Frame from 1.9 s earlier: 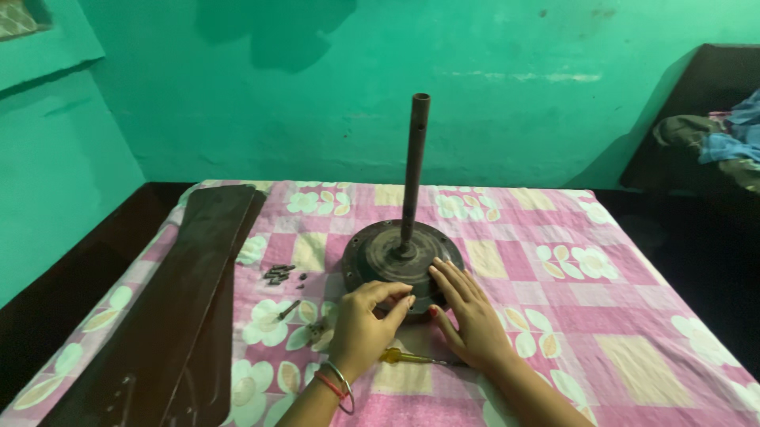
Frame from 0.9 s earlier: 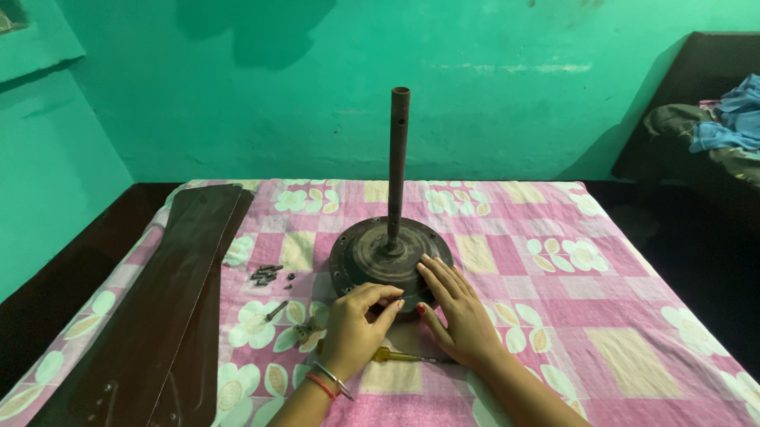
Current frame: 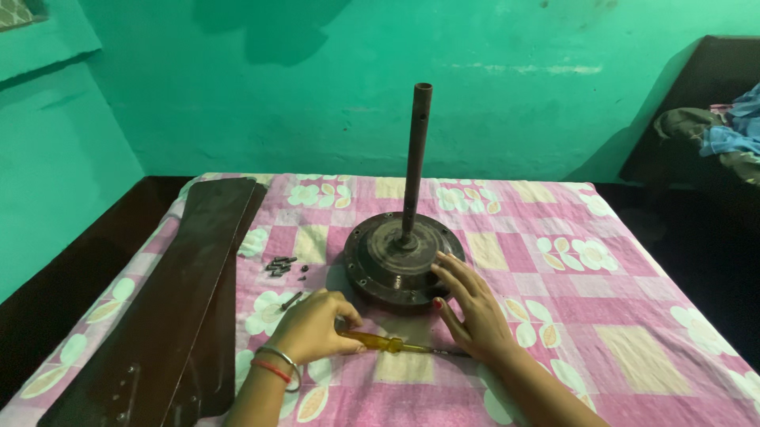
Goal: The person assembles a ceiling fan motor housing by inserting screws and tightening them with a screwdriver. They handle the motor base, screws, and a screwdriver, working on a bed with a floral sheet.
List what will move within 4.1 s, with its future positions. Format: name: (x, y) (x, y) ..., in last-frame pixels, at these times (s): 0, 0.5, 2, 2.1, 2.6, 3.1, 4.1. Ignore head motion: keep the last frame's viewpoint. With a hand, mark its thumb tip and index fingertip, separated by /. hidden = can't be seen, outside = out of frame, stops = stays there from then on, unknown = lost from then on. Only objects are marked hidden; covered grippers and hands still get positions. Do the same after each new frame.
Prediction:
yellow-handled screwdriver: (389, 344) (387, 326) (421, 208) (424, 209) (430, 209) stops
left hand: (360, 350)/(357, 325) (366, 325)/(369, 307) (435, 214)/(417, 162) (436, 210)/(424, 157) (441, 204)/(434, 145) (444, 216)/(434, 158) (442, 215)/(435, 165)
right hand: (436, 300)/(434, 264) (420, 307)/(415, 293) (415, 304)/(418, 296) (415, 305)/(418, 296) (416, 306)/(415, 293) stops

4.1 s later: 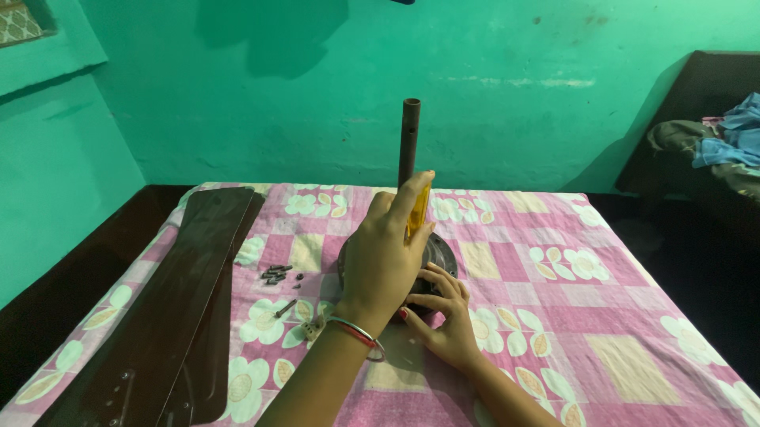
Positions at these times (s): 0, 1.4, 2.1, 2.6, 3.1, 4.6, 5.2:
left hand: (429, 226)/(421, 177) (419, 215)/(414, 166) (415, 217)/(408, 163) (424, 215)/(415, 167) (423, 221)/(416, 169) (412, 218)/(403, 160) (422, 220)/(416, 161)

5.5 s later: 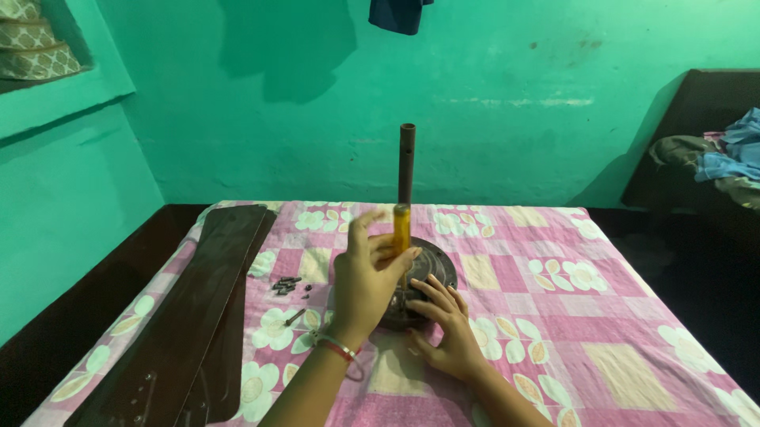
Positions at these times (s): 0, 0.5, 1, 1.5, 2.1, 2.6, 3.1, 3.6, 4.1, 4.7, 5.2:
yellow-handled screwdriver: (401, 247) (414, 361) (408, 370) stops
left hand: (418, 247)/(385, 204) (423, 372)/(437, 353) (392, 344)/(390, 321) (358, 320)/(365, 303) (380, 335)/(386, 316) (351, 315)/(358, 297) (367, 325)/(372, 307) (351, 322)/(357, 305) (376, 326)/(379, 309) (361, 323)/(367, 306) (369, 329)/(374, 313)
right hand: (413, 336)/(409, 305) (458, 314)/(435, 300) (404, 335)/(405, 308) (393, 339)/(390, 309) (423, 332)/(415, 307) (390, 337)/(384, 310) (414, 333)/(406, 308) (409, 341)/(399, 312) (425, 329)/(417, 307) (418, 338)/(411, 312) (424, 335)/(416, 312)

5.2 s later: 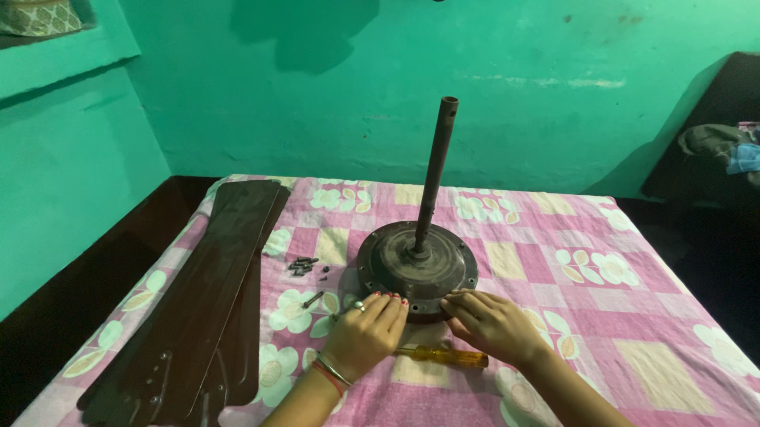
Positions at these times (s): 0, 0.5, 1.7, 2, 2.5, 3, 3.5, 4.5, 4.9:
left hand: (395, 317)/(402, 301) (408, 326)/(416, 306) (283, 300)/(279, 255) (284, 294)/(287, 257) (277, 284)/(289, 263) (293, 286)/(291, 280) (297, 283)/(294, 273) (273, 269)/(271, 264) (274, 271)/(272, 265)
right hand: (451, 325)/(443, 301) (459, 318)/(457, 298) (317, 265)/(305, 259) (311, 272)/(290, 257) (327, 263)/(313, 263) (339, 246)/(322, 240) (324, 256)/(313, 250) (316, 271)/(299, 268) (332, 256)/(313, 249)

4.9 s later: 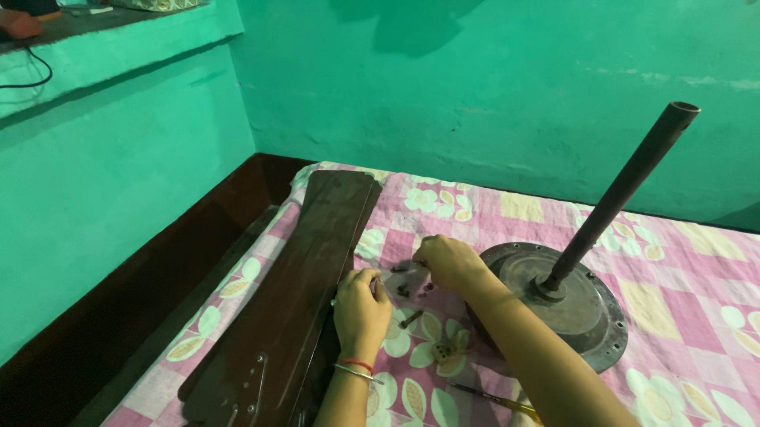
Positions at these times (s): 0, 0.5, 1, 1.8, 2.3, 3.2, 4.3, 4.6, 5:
yellow-handled screwdriver: (522, 409) (522, 409) (522, 409) (522, 409) (522, 409) (550, 411) (558, 274) stops
small dark screw: hidden (397, 264) (495, 281) (581, 365) (576, 360) (588, 370) (578, 366) stops
left hand: (380, 283)/(379, 275) (383, 285)/(382, 274) (417, 298)/(418, 292) (515, 386)/(519, 379) (480, 336)/(477, 334) outside/(572, 421) (638, 325)/(624, 280) (644, 326)/(622, 282) (649, 321)/(622, 284)
right hand: (437, 272)/(417, 259) (416, 275)/(394, 262) (504, 293)/(497, 273) (591, 375)/(582, 355) (587, 371)/(579, 349) (599, 386)/(587, 359) (583, 381)/(583, 363) stops

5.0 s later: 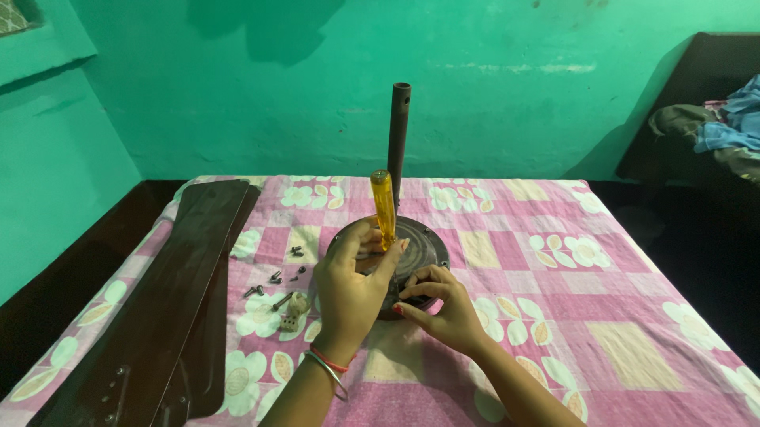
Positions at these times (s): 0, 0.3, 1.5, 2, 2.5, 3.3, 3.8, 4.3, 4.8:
yellow-handled screwdriver: (387, 231) (391, 231) (396, 227) (391, 229) (389, 228) (398, 226) stops
left hand: (401, 243)/(380, 220) (405, 242)/(383, 220) (404, 244)/(377, 183) (416, 241)/(379, 174) (405, 233)/(382, 166) (414, 227)/(400, 164) (415, 228)/(394, 169) (416, 217)/(398, 162) (414, 215)/(400, 159)

